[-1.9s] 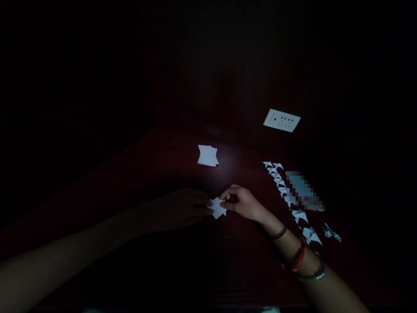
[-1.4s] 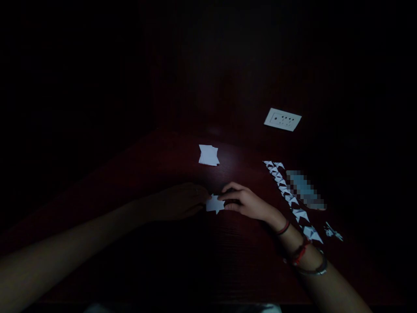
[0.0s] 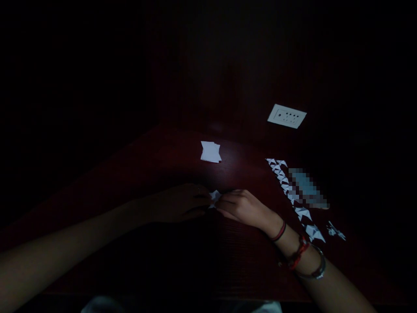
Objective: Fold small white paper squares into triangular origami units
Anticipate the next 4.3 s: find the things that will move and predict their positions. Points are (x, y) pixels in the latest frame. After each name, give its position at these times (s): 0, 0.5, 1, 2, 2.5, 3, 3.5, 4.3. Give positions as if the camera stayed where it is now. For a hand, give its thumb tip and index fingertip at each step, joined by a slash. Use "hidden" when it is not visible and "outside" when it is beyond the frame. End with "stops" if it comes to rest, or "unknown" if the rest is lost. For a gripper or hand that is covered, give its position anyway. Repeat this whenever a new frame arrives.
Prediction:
right hand: (220, 211)/(219, 211) (220, 207)/(217, 210) (223, 202)/(222, 207) (223, 202)/(218, 203) (228, 210)/(216, 212) stops

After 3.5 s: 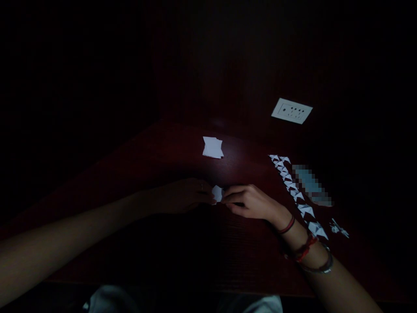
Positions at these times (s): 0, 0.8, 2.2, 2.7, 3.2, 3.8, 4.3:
right hand: (230, 207)/(222, 207) (230, 208)/(219, 205) (230, 206)/(224, 207) (233, 206)/(227, 208) (232, 196)/(222, 192) (228, 197)/(223, 200) (223, 195)/(222, 197)

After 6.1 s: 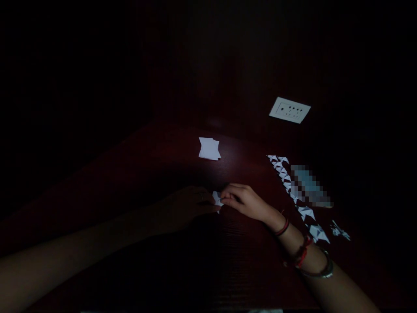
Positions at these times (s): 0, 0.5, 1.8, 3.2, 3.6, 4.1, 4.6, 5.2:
right hand: (223, 202)/(221, 202) (232, 206)/(220, 209) (237, 210)/(222, 207) (239, 207)/(225, 206) (239, 209)/(225, 206) (237, 211)/(224, 208) (236, 212)/(225, 208) (243, 197)/(234, 196)

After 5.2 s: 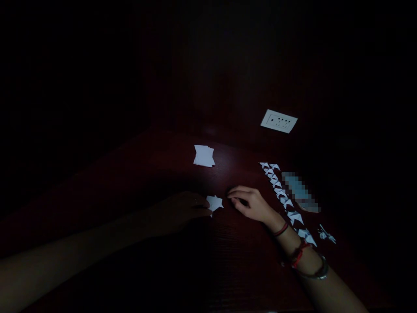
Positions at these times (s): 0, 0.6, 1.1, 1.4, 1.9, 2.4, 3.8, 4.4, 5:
folded white paper origami unit: (214, 204) (221, 206) (220, 207) (220, 206) (223, 210) (225, 211) (220, 214) stops
left hand: (195, 215)/(213, 215) (196, 217)/(217, 216) (200, 219)/(220, 217) (202, 221)/(220, 217) (203, 225)/(220, 219) (203, 224)/(222, 219) (203, 224)/(218, 219) (202, 223)/(218, 218) (203, 220)/(219, 218)
right hand: (234, 201)/(225, 200) (224, 199)/(218, 190) (224, 200)/(216, 191) (224, 200)/(217, 192) (221, 201)/(220, 201) (227, 207)/(221, 205) (228, 216)/(216, 215) (230, 216)/(220, 219) (233, 218)/(222, 219)

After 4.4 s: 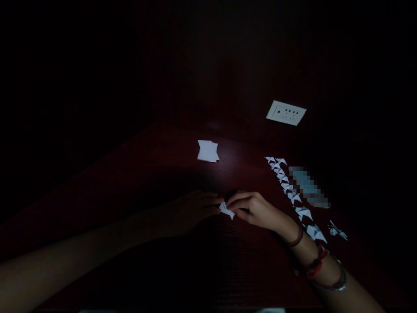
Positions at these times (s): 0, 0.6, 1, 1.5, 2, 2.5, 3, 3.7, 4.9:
folded white paper origami unit: (226, 210) (227, 210) (227, 209) (227, 208) (227, 208) (227, 204) (224, 198) (226, 198) (238, 202)
left hand: (207, 217)/(224, 213) (208, 215)/(224, 213) (207, 214)/(223, 213) (207, 214)/(223, 212) (206, 214)/(223, 212) (204, 213)/(222, 211) (204, 204)/(221, 199) (197, 189)/(208, 185) (202, 190)/(215, 187)
right hand: (236, 211)/(225, 213) (239, 213)/(228, 213) (244, 214)/(237, 220) (235, 208)/(224, 205) (238, 210)/(228, 210) (246, 206)/(238, 208) (235, 196)/(230, 187) (228, 208)/(227, 182) (243, 210)/(240, 199)

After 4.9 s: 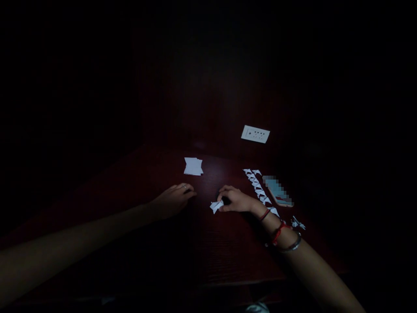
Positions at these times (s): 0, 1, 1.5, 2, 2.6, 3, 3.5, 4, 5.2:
folded white paper origami unit: (217, 206) (244, 174) (251, 165) stops
left hand: (187, 199)/(198, 196) (238, 165)/(238, 161) (236, 164)/(236, 162) unknown

